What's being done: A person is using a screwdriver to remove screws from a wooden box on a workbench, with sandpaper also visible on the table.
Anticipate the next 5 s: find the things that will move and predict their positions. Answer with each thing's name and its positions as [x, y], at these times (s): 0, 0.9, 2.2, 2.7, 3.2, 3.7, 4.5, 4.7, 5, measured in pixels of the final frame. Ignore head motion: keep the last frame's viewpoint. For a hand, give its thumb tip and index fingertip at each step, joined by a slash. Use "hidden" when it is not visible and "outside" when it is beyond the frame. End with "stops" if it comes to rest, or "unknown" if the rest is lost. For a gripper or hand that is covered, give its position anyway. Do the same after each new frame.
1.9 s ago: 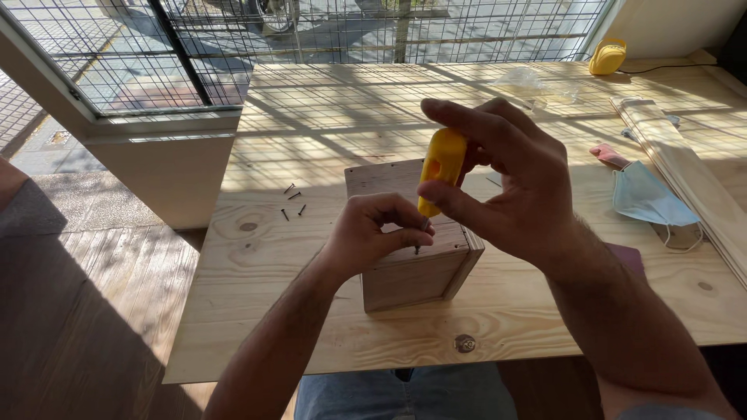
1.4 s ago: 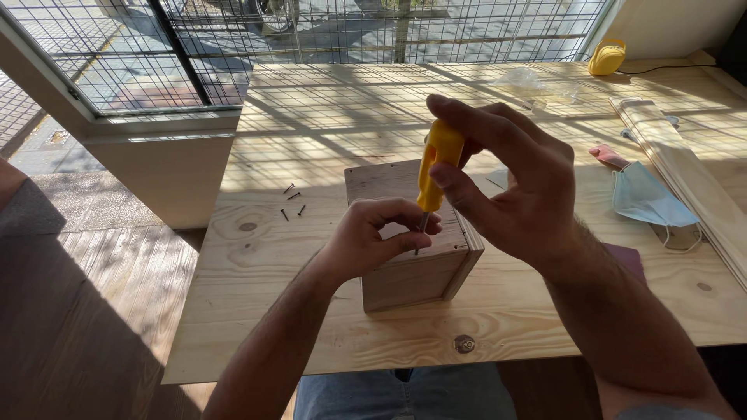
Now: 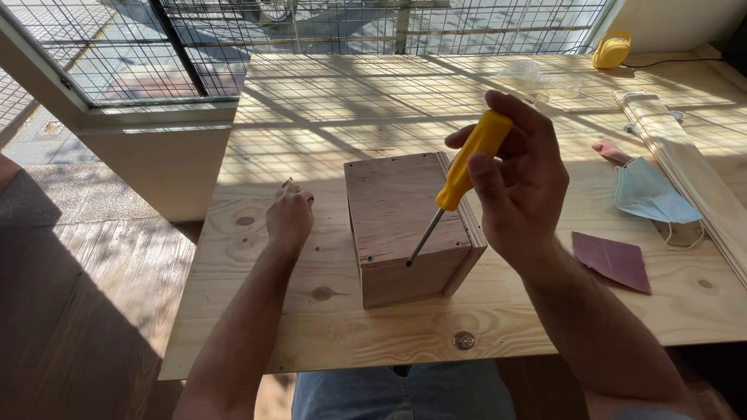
yellow-handled screwdriver: [460, 181] [406, 194] [409, 215] [421, 213] [433, 225] [414, 214] [427, 236] [431, 208] [427, 204]
small dark screw: [370, 259] [370, 259] [402, 275] [404, 274] [404, 277] stops
left hand: [308, 202]/[310, 204] [397, 284]/[394, 275] [410, 249]/[422, 253] [418, 252]/[423, 249] [424, 265]/[421, 255] [427, 250]/[433, 258] [428, 250]/[442, 260] [428, 250]/[435, 258] [425, 251]/[433, 261]
right hand: [478, 155]/[493, 101] [407, 183]/[420, 125] [399, 212]/[389, 154] [415, 202]/[401, 152] [451, 225]/[417, 164] [387, 136]/[395, 190] [439, 133]/[464, 201] [447, 101]/[434, 163] [428, 101]/[419, 167]

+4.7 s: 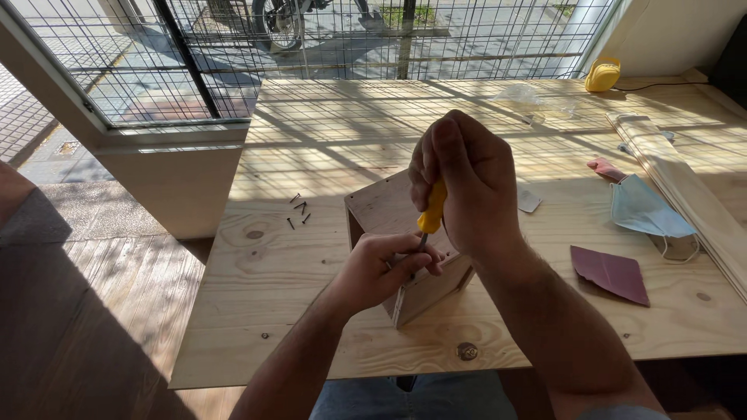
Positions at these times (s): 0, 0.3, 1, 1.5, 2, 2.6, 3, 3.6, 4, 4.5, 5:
yellow-handled screwdriver: [432, 213] [428, 210] [428, 243] [420, 218] [427, 214] [442, 224] [435, 212] [435, 209] [433, 208] [429, 208] [432, 214]
left hand: [430, 256]/[437, 263] [427, 256]/[435, 266] [429, 260]/[431, 273] [430, 265]/[424, 275] [431, 261]/[433, 268] [426, 267]/[432, 273] [423, 264]/[433, 270] [403, 233]/[445, 220] [422, 233]/[444, 226] [438, 239]/[424, 225] [419, 237]/[445, 227]
right hand: [444, 122]/[434, 174] [428, 121]/[422, 178] [431, 166]/[466, 213] [407, 137]/[404, 198] [418, 136]/[413, 180] [447, 194]/[431, 218] [396, 206]/[440, 154] [443, 195]/[439, 154] [411, 213]/[435, 154] [407, 213]/[417, 155] [437, 220]/[412, 159]

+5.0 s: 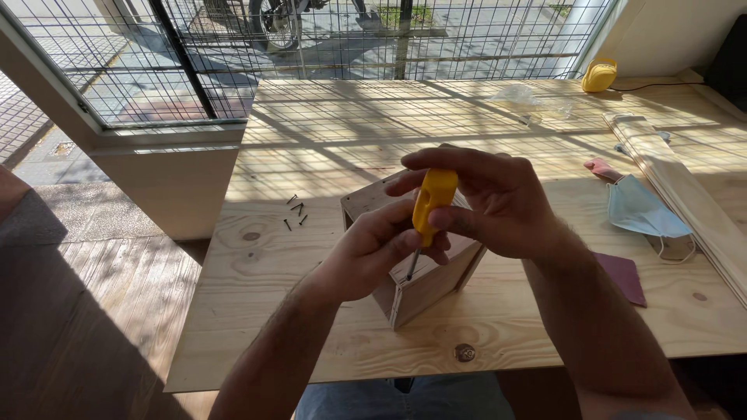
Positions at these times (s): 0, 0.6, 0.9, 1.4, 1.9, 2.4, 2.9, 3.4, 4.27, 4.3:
left hand: [416, 238]/[443, 227] [415, 227]/[435, 220] [418, 236]/[442, 224] [414, 226]/[446, 217] [412, 222]/[444, 216] [410, 229]/[437, 229] [411, 229]/[434, 211] [422, 238]/[440, 222] [418, 232]/[436, 221] [420, 234]/[434, 219]
right hand: [434, 221]/[409, 159] [404, 228]/[442, 157] [423, 218]/[422, 171] [414, 205]/[429, 138] [412, 211]/[433, 129] [419, 215]/[454, 127] [421, 212]/[459, 140] [439, 211]/[440, 138] [421, 211]/[448, 129] [424, 214]/[449, 126]

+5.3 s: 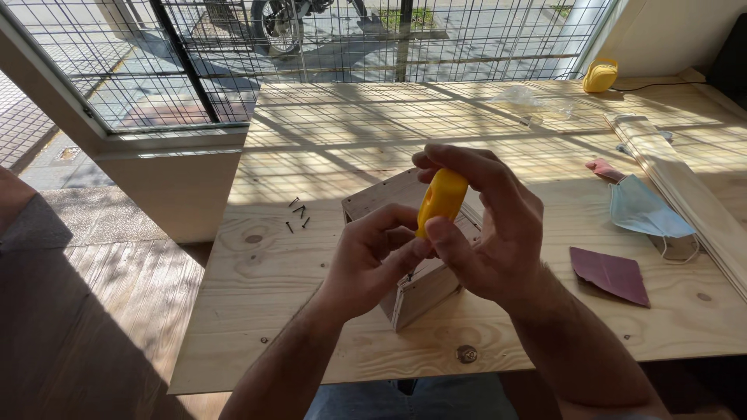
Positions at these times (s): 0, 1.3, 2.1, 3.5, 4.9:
yellow-handled screwdriver: [437, 215] [430, 209] [435, 216] [593, 210] [477, 325]
small dark screw: [411, 276] [409, 277] [409, 278] hidden [309, 220]
left hand: [426, 246]/[433, 227] [426, 240]/[429, 225] [426, 245]/[428, 220] [339, 211]/[334, 216] [356, 264]/[345, 235]
right hand: [434, 217]/[435, 152] [418, 236]/[450, 152] [420, 241]/[449, 146] [637, 173]/[646, 142] [456, 315]/[462, 323]

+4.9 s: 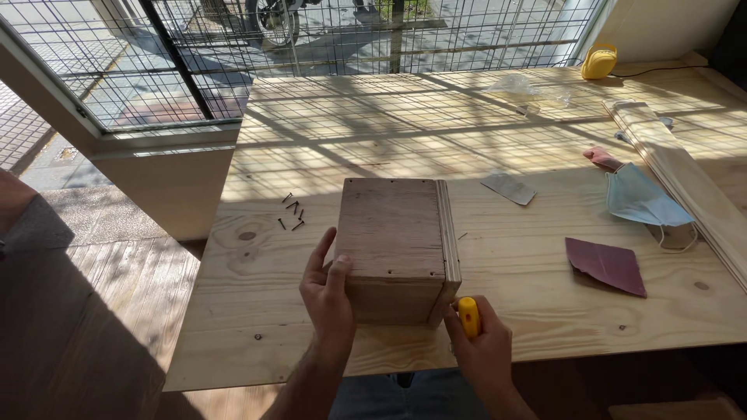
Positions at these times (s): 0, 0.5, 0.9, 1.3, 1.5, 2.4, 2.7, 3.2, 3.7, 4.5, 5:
yellow-handled screwdriver: [468, 317] [509, 279] [504, 264] [484, 260] [473, 273] [467, 135] [457, 132] [458, 137] [449, 142] [457, 133] [451, 147]
wooden box: [396, 251] [405, 261] [415, 252] [412, 239] [411, 251] [406, 263] stops
small dark screw: hidden [431, 173] [431, 173] [431, 173] [431, 173] [431, 173] [431, 173] [427, 193] [424, 191] [427, 192] hidden
left hand: [344, 258]/[334, 230] [316, 229]/[319, 215] [333, 214]/[347, 209] [352, 197]/[373, 207] [352, 189]/[386, 206] [370, 218]/[362, 191] [416, 181]/[423, 163] [445, 173]/[453, 179] [447, 173]/[451, 179] [444, 182]/[445, 189] [446, 183]/[437, 193]
right hand: [447, 309]/[454, 316] [479, 284]/[491, 245] [462, 265]/[491, 242] [455, 255]/[484, 241] [446, 269]/[476, 257] [467, 99]/[474, 110] [444, 107]/[456, 112] [456, 77]/[466, 84] [468, 54]/[465, 99] [491, 59]/[463, 86] [440, 69]/[462, 108]

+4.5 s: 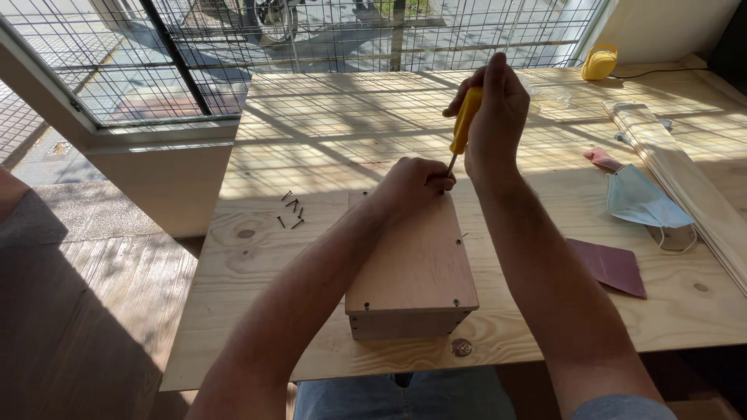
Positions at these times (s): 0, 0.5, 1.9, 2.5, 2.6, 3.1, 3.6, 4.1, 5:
yellow-handled screwdriver: [462, 132] [456, 146] [460, 138] [469, 137] [463, 137] [464, 138] [470, 139] stops
right hand: [499, 57]/[469, 84] [446, 66]/[468, 106] [459, 122]/[461, 122] [450, 107]/[497, 107] [455, 119]/[472, 112] [470, 122]/[470, 120] [476, 123]/[466, 123] [473, 138]/[454, 108] [469, 147]/[459, 106]

